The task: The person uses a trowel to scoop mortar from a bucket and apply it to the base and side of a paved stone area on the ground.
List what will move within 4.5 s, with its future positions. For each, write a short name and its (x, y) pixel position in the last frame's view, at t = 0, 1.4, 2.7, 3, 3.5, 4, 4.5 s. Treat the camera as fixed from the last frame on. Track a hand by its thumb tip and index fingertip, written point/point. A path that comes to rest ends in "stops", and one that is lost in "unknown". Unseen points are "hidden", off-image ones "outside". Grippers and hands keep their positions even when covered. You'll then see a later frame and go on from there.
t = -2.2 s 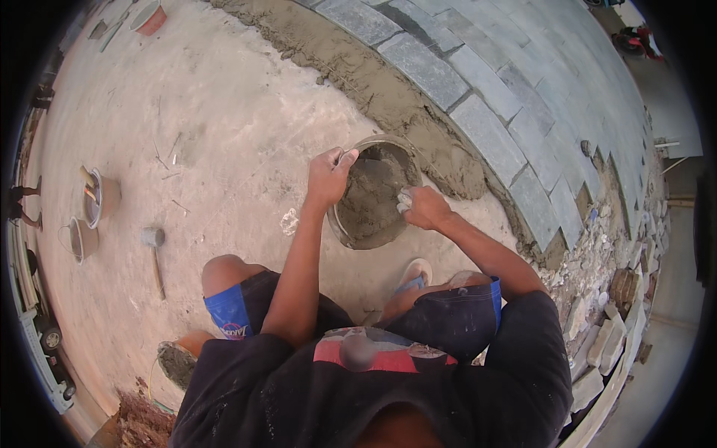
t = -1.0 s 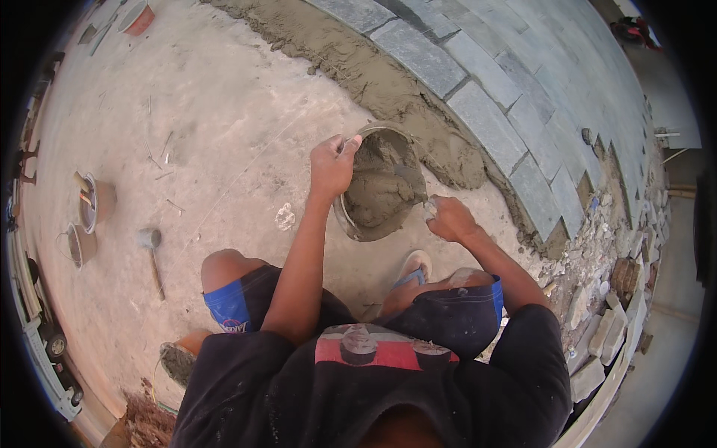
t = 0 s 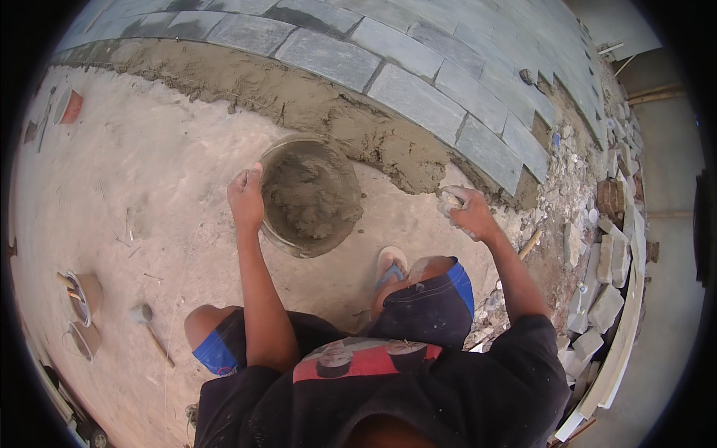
wooden-handled metal trowel: (431, 183) (382, 186) (348, 200) (333, 227) (351, 188) (326, 225) (344, 218)
left hand: (256, 166)/(253, 189) (286, 162)/(278, 186) (293, 168)/(284, 191) (287, 167)/(278, 192) (289, 170)/(278, 194) (286, 171)/(277, 195) (264, 167)/(260, 189)
right hand: (444, 210)/(443, 198) (421, 213)/(418, 194) (374, 216)/(373, 207) (350, 240)/(347, 230) (381, 214)/(376, 191) (345, 242)/(344, 237) (378, 240)/(370, 227)

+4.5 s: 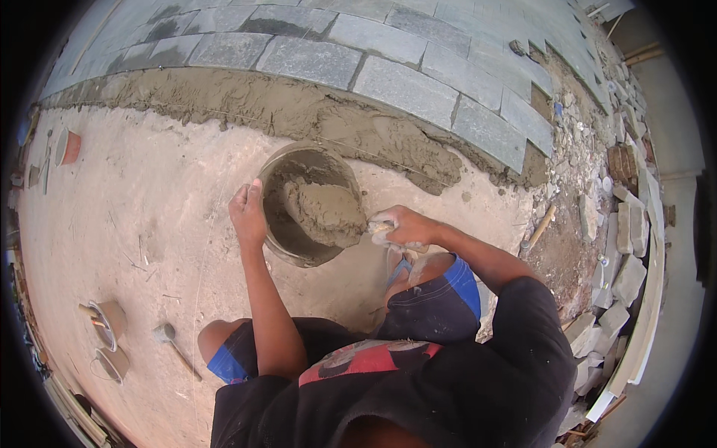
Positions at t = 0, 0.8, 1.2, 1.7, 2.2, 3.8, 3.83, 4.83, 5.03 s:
wooden-handled metal trowel: (345, 220) (493, 157) (479, 189) (473, 193) (454, 190) (470, 172) (465, 169) (378, 104) (407, 116)
left hand: (257, 180)/(257, 202) (249, 177)/(257, 187) (252, 175)/(258, 188) (250, 177)/(255, 193) (252, 175)/(259, 186) (253, 169)/(261, 181) (252, 169)/(260, 181) (252, 170)/(253, 192) (250, 172)/(253, 193)
right hand: (381, 239)/(373, 226) (499, 198)/(507, 182) (484, 214)/(486, 212) (476, 209)/(470, 219) (460, 199)/(456, 213) (478, 194)/(484, 196) (474, 192)/(481, 195) (410, 120)/(407, 113) (442, 135)/(438, 126)

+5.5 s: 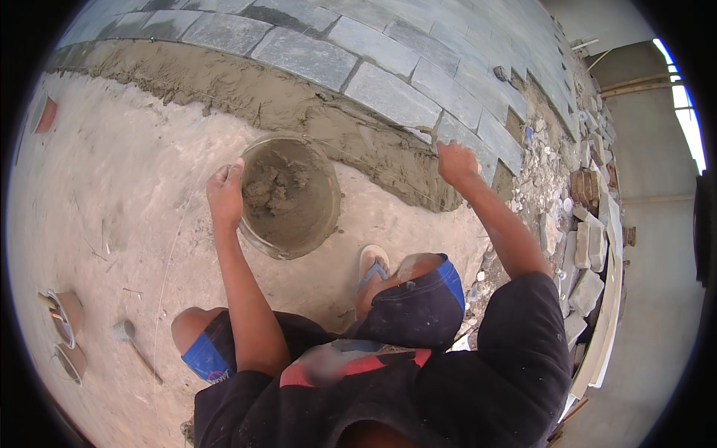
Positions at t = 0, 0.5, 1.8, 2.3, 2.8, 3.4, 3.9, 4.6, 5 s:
white mortar bucket: (287, 195) (290, 196) (287, 196) (296, 199) (299, 206) (296, 207) (305, 206) (307, 212) (306, 213)
wooden-handled metal trowel: (420, 133) (471, 181) (479, 185) (370, 180) (308, 233) (306, 208) (319, 195) (305, 231) (338, 198)
left hand: (238, 161)/(237, 183) (237, 162)/(238, 182) (240, 159)/(242, 177) (264, 160)/(254, 183) (274, 169)/(262, 192) (270, 176)/(256, 198) (290, 176)/(275, 193) (290, 183)/(270, 204) (299, 182)/(276, 204)
right hand: (448, 158)/(445, 150) (490, 197)/(489, 193) (494, 211)/(495, 209) (415, 216)/(413, 194) (342, 250)/(335, 246) (342, 222)/(333, 211) (347, 217)/(341, 203) (326, 250)/(322, 241) (364, 218)/(359, 196)

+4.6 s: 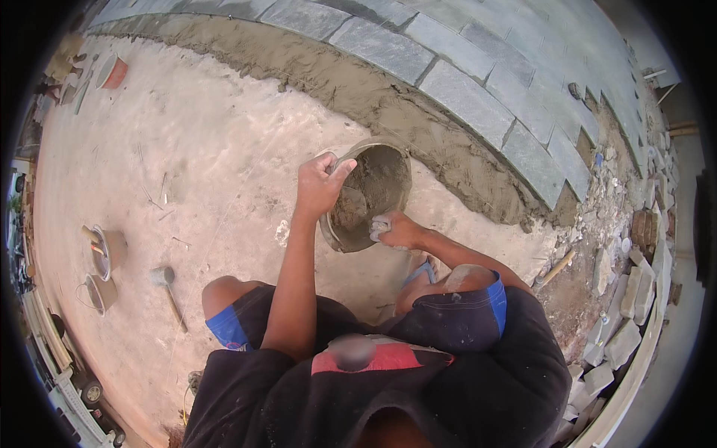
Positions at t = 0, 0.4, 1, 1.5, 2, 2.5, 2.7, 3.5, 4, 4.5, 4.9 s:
white mortar bucket: (365, 194) (364, 195) (369, 192) (347, 179) (346, 177) (346, 176) (347, 176) (341, 176) (337, 178) stops
wooden-handled metal trowel: (362, 215) (400, 188) (364, 216) (422, 150) (414, 104) (446, 136) (462, 147) (457, 148) (406, 129) (395, 120) (397, 121)
left hand: (352, 163)/(330, 180) (361, 163)/(336, 181) (354, 153)/(334, 175) (296, 140)/(292, 165) (294, 140)/(288, 164) (294, 138)/(296, 159) (296, 139)/(292, 162) (294, 139)/(295, 160) (281, 148)/(291, 156) (288, 143)/(293, 152) (287, 149)/(290, 156)
right hand: (379, 237)/(377, 229) (422, 212)/(421, 189) (387, 235)/(384, 233) (443, 179)/(439, 166) (420, 133)/(429, 129) (448, 156)/(454, 160) (462, 166)/(465, 170) (462, 162)/(460, 174) (409, 141)/(402, 154) (411, 134)/(413, 142) (422, 136)/(427, 132)

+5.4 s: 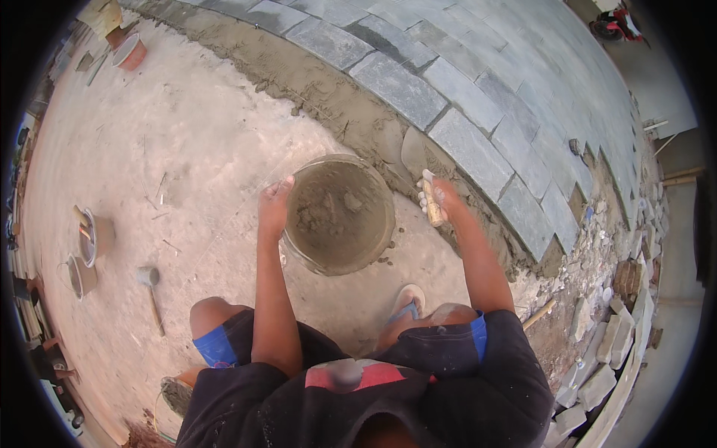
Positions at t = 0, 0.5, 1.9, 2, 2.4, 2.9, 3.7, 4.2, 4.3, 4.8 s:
white mortar bucket: (338, 214) (320, 219) (322, 218) (324, 217) (325, 215) (329, 215) (332, 215) (346, 226) (351, 223) (350, 218)
wooden-handled metal trowel: (418, 162) (382, 138) (406, 142) (400, 137) (385, 125) (446, 181) (406, 189) (386, 207) (370, 204) (371, 183)
left hand: (294, 178)/(299, 184) (265, 188)/(276, 193) (272, 184)/(280, 187) (272, 184)/(281, 188) (275, 180)/(281, 185) (284, 174)/(290, 180) (291, 173)/(296, 181) (330, 183)/(309, 200) stops
right hand: (428, 174)/(423, 184) (383, 149)/(377, 160) (412, 157)/(416, 164) (406, 157)/(409, 167) (389, 144)/(393, 149) (449, 202)/(452, 207) (422, 207)/(420, 216) (402, 240)/(398, 219) (387, 232)/(385, 216) (390, 218)/(393, 209)

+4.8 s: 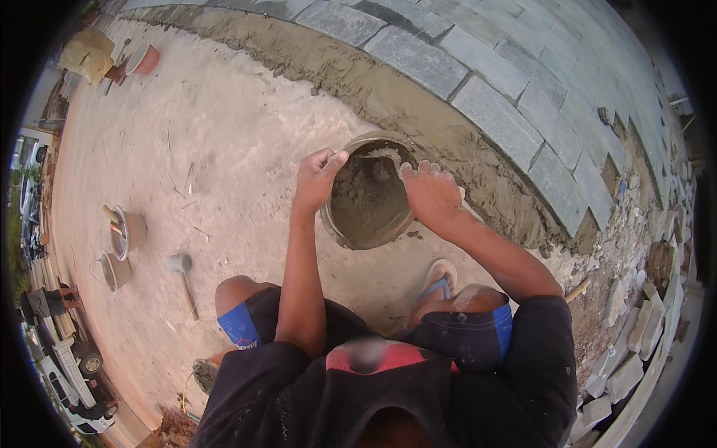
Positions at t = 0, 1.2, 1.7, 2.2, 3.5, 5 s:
white mortar bucket: (370, 190) (375, 189) (375, 190) (378, 189) (377, 191) (389, 195)
wooden-handled metal trowel: (389, 155) (401, 192) (410, 172) (406, 187) (386, 202) (420, 186)
left hand: (345, 152)/(328, 172) (371, 158)/(351, 175) (369, 160)/(348, 178) (366, 160)/(343, 177) (359, 160)/(337, 176) (401, 179)/(379, 190)
right hand: (411, 188)/(413, 179) (435, 222)/(434, 208) (420, 215)/(426, 200) (414, 220)/(417, 210) (409, 221)/(411, 214) (434, 219)/(432, 202)

